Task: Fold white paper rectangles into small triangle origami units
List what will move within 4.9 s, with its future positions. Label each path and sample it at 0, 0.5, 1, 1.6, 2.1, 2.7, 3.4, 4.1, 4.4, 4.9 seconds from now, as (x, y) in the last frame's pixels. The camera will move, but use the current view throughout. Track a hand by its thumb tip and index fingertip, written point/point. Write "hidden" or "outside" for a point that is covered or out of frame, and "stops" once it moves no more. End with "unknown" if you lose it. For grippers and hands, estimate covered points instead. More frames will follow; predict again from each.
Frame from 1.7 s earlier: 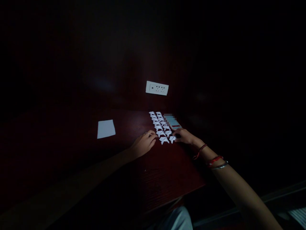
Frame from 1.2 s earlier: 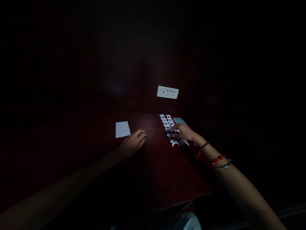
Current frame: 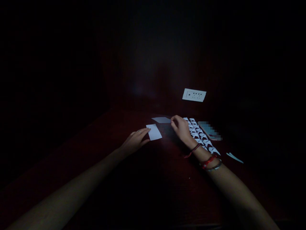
white paper rectangle: (162, 120) (167, 152) (172, 157) (176, 159) (179, 161) (180, 164) stops
left hand: (149, 139)/(151, 129) (154, 143)/(157, 136) (163, 153)/(167, 149) (168, 159)/(173, 155) (168, 162)/(175, 155) (166, 162)/(172, 155) (165, 159)/(173, 153) (164, 159)/(172, 154) stops
right hand: (172, 122)/(170, 122) (184, 156)/(178, 158) (183, 156)/(177, 151) (186, 150)/(183, 143) (182, 151)/(177, 148) (183, 157)/(175, 155) (180, 158)/(175, 157) (179, 158)/(175, 157) (179, 158)/(174, 158) (181, 155)/(174, 155)

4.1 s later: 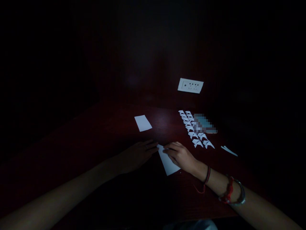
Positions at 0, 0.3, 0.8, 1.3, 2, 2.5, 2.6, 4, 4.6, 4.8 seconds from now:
white paper rectangle: (169, 160) (168, 160) (170, 162) (171, 163) (170, 162) (169, 162) (169, 162) (170, 160) (165, 153) (162, 155)
left hand: (150, 156)/(159, 149) (150, 156)/(159, 150) (150, 155)/(160, 151) (151, 157)/(160, 152) (150, 156)/(160, 151) (150, 156)/(159, 151) (149, 156)/(159, 151) (156, 160)/(165, 153) (154, 161)/(163, 155) (155, 159)/(162, 155)
right hand: (167, 154)/(162, 153) (167, 155)/(162, 154) (168, 151)/(161, 151) (167, 156)/(158, 146) (168, 152)/(165, 149) (176, 156)/(178, 158) (176, 156)/(179, 158) (171, 152)/(166, 145) (172, 146)/(169, 140) (171, 145)/(168, 144)

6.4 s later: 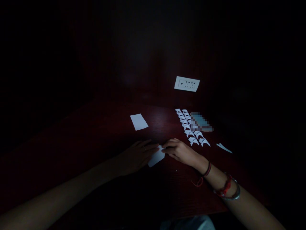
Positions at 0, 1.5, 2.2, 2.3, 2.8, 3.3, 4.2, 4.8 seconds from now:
white paper rectangle: (157, 157) (156, 156) (162, 154) (162, 152) (161, 146) (161, 148) (159, 152) (160, 153)
right hand: (167, 154)/(161, 153) (171, 150)/(166, 150) (167, 149)/(161, 146) (167, 146)/(163, 143) (165, 148)/(166, 135) (166, 149)/(163, 136) (166, 155)/(159, 154) (166, 158)/(161, 154)

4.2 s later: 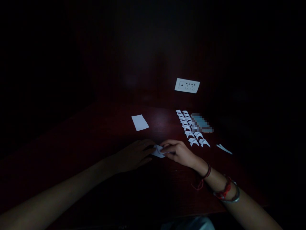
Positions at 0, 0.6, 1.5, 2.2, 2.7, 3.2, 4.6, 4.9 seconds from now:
left hand: (152, 158)/(158, 150) (152, 160)/(158, 150) (151, 160)/(159, 150) (150, 165)/(159, 153) (150, 164)/(160, 153) (150, 163)/(159, 153) stops
right hand: (165, 154)/(159, 154) (166, 157)/(160, 154) (167, 159)/(160, 161) (169, 161)/(160, 160) (169, 162)/(159, 160) (168, 162)/(159, 160) (165, 152)/(159, 150) (167, 152)/(164, 154)

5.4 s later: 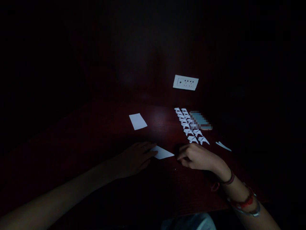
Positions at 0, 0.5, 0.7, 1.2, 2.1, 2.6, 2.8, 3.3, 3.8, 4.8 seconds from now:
left hand: (150, 160)/(158, 153) (156, 165)/(165, 158) (155, 167)/(164, 160) (154, 165)/(163, 159) (153, 165)/(164, 157) (154, 166)/(163, 158) (153, 167)/(163, 158) (155, 162)/(163, 157) stops
right hand: (182, 160)/(178, 164) (170, 151)/(171, 146) (171, 150)/(170, 144) (168, 151)/(166, 148) (168, 154)/(161, 157) (169, 154)/(164, 155) (169, 156)/(162, 156) (170, 155)/(164, 159) (169, 157)/(164, 156) (172, 163)/(173, 164)

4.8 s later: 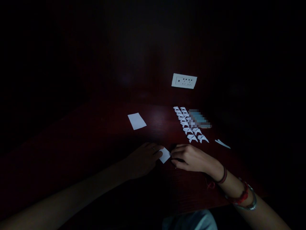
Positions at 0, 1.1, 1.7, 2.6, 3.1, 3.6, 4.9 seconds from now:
white paper rectangle: (164, 155) (161, 154) (161, 153) (159, 147) (162, 149) (161, 153) (161, 151)
left hand: (154, 160)/(163, 156) (158, 153)/(157, 151) (156, 151)/(159, 149) (154, 142)/(156, 141) (157, 145)/(159, 148) (156, 146)/(159, 150) (158, 148)/(161, 150)
right hand: (174, 163)/(174, 164) (165, 156)/(160, 152) (165, 154)/(161, 148) (167, 147)/(160, 144) (165, 148)/(163, 150) (167, 151)/(166, 153) (164, 152)/(163, 152)

